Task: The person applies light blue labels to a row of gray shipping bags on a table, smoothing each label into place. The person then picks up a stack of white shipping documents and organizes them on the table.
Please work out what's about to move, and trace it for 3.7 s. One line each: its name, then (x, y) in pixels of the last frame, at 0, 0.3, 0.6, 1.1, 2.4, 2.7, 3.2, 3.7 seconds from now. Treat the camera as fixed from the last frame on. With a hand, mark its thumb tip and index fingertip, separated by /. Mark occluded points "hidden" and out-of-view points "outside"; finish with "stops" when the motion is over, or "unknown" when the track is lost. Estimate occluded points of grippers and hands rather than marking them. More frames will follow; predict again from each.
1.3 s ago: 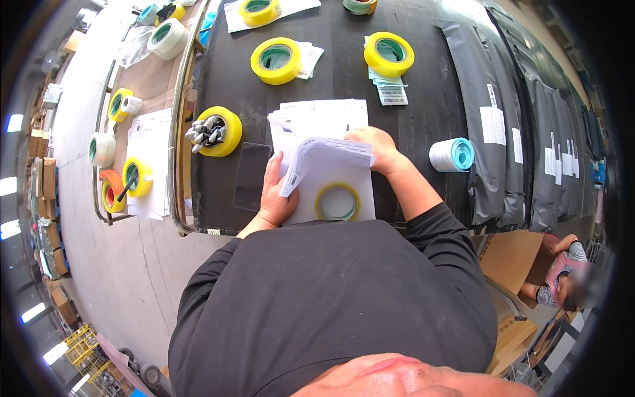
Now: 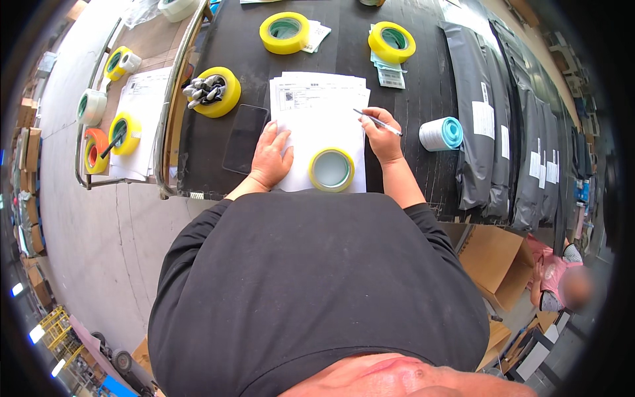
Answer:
thin yellow tape roll: (331, 170) (331, 170) (331, 170) (331, 169) (343, 160) stops
pen: (378, 122) (375, 119) (381, 116) (353, 150) (368, 154) (368, 154) (381, 153) (277, 129)
single white shipping document: (317, 134) (317, 134) (317, 134) (315, 132) (214, 171) (217, 169) (220, 167) (200, 140)
left hand: (290, 149)/(287, 133) (291, 149)/(288, 133) (291, 149)/(287, 130) (292, 149)/(285, 127) (183, 184)/(176, 167) (185, 181)/(180, 164) (190, 184)/(184, 166) (167, 170)/(157, 150)
right hand: (363, 119)/(362, 114) (361, 118)/(361, 115) (366, 112)/(365, 108) (343, 161)/(347, 137) (355, 151)/(362, 137) (356, 152)/(362, 137) (365, 147)/(374, 129) (245, 142)/(241, 120)

